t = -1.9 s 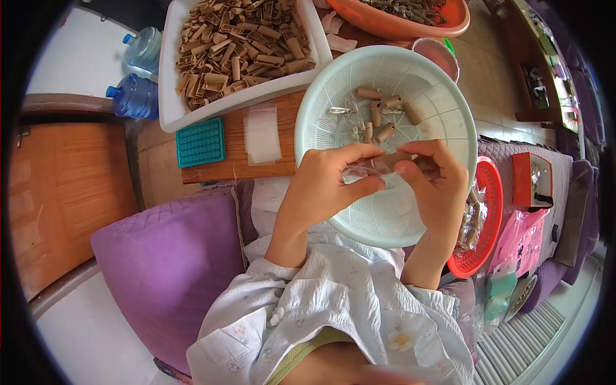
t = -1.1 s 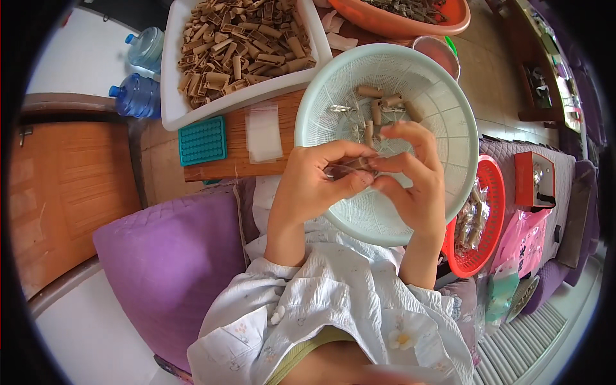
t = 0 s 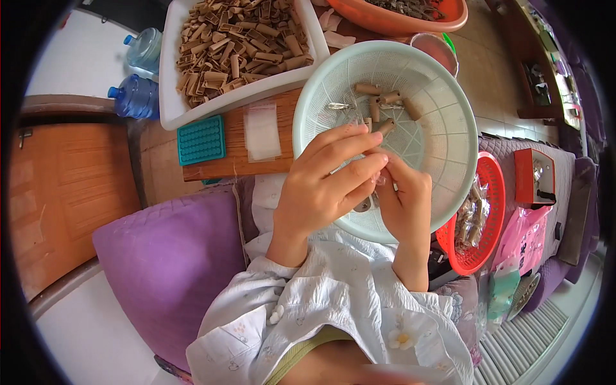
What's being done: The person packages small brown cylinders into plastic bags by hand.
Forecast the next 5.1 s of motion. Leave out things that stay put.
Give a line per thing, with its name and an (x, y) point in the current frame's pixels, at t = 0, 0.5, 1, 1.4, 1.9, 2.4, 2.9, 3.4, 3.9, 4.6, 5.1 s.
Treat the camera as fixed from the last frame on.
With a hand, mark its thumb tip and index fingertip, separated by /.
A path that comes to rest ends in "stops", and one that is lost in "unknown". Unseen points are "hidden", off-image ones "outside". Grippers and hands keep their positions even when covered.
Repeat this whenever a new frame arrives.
small brown cylinder: (362, 201) (356, 194) (372, 188) (373, 194) (371, 204) (407, 156) (380, 165) (386, 128) hidden hidden hidden
small clear plastic bag: (370, 195) (353, 185) (380, 188) (382, 193) (380, 200) (414, 166) (388, 167) (393, 138) hidden hidden hidden
small brown cylinder: (384, 129) (384, 129) (384, 129) (384, 129) (384, 129) (384, 129) (384, 129) (384, 129) (384, 129) (393, 108) (411, 155)
left hand: (371, 169)/(378, 157) (313, 125)/(316, 123) (306, 137)/(312, 125) (366, 155)/(361, 154) (379, 169)/(369, 170) (398, 208)/(365, 165) (402, 178)/(358, 168) (386, 162)/(356, 169) (251, 101)/(258, 90) (359, 157)/(355, 134) (373, 198)/(364, 151)
right hand: (376, 170)/(371, 152) (364, 183)/(363, 171) (413, 170)/(384, 159) (418, 163)/(391, 149) (437, 187)/(401, 208) (453, 151)/(439, 158) (407, 163)/(396, 176) (431, 167)/(420, 164) (493, 167)/(496, 149) (399, 128)/(402, 125) (405, 170)/(393, 144)

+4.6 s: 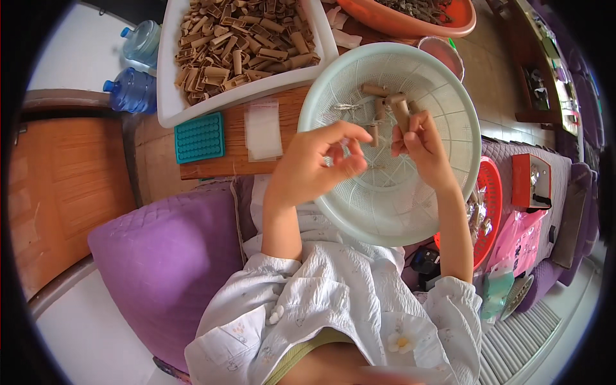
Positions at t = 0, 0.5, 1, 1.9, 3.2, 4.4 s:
small brown cylinder: (401, 114) (425, 165) (389, 219) (419, 184) (430, 147) (426, 157)
thin clear packet of metal parts: hidden (392, 198) (391, 195) (390, 189) (419, 149) (412, 157)
left hand: (369, 163)/(366, 139) (383, 205)/(375, 157) (414, 228)/(364, 205) (385, 207)/(388, 175) (257, 128)/(244, 126) (255, 128)/(250, 125)
right hand: (407, 133)/(409, 131) (415, 178)/(404, 152) (380, 205)/(384, 189) (423, 207)/(408, 169) (431, 160)/(429, 139) (429, 170)/(431, 148)

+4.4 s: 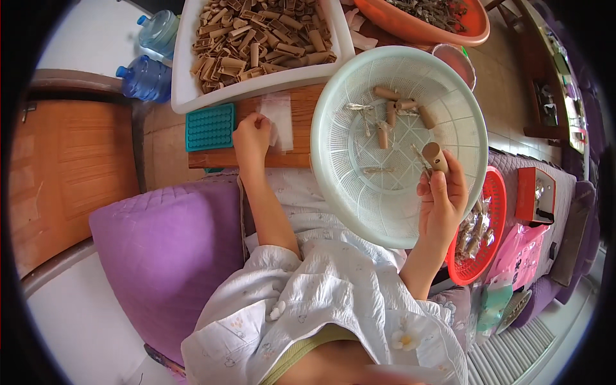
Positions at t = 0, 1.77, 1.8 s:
small brown cylinder: (435, 158) (390, 166) (389, 166)
small clear plastic bag: (276, 121) (366, 165) (367, 165)
left hand: (266, 122)/(261, 119) (377, 185)/(383, 153) (376, 185)/(382, 153)
right hand: (437, 172)/(439, 151) (404, 169)/(410, 153) (402, 169)/(408, 153)

